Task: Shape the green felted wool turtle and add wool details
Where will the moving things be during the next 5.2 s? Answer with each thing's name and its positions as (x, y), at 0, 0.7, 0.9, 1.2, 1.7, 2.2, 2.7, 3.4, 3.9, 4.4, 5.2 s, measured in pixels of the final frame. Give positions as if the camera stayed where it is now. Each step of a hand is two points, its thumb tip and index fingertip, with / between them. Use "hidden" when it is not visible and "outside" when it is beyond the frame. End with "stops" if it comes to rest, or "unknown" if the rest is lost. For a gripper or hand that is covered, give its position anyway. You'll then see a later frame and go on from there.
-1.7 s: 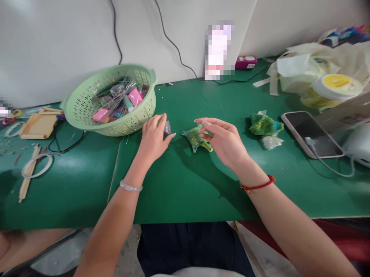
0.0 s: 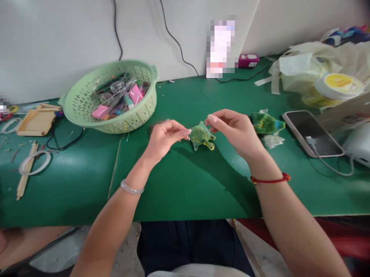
green felted wool turtle: (201, 135) (201, 135) (201, 135) (201, 135) (201, 135) (201, 135) (201, 135) (202, 135) (206, 134) (207, 141) (205, 144)
thin felting needle: hidden hidden hidden hidden (195, 125) hidden hidden (205, 122) (208, 120) (211, 126) (208, 129)
left hand: (198, 132)/(187, 135) (194, 127)/(189, 129) (195, 128)/(191, 130) (184, 117)/(193, 127) (194, 128)/(194, 129) (191, 122)/(195, 133) (191, 125)/(193, 131) (201, 136)/(195, 128) (204, 138)/(195, 126) (208, 147)/(201, 131) (206, 148)/(200, 133)
right hand: (206, 118)/(208, 124) (211, 110)/(209, 119) (208, 113)/(208, 120) (200, 120)/(201, 123) (200, 120)/(197, 124) (190, 133)/(187, 131) (204, 119)/(203, 122) (208, 118)/(209, 120) (206, 114)/(212, 124) (210, 121)/(221, 131) (205, 127)/(223, 133)

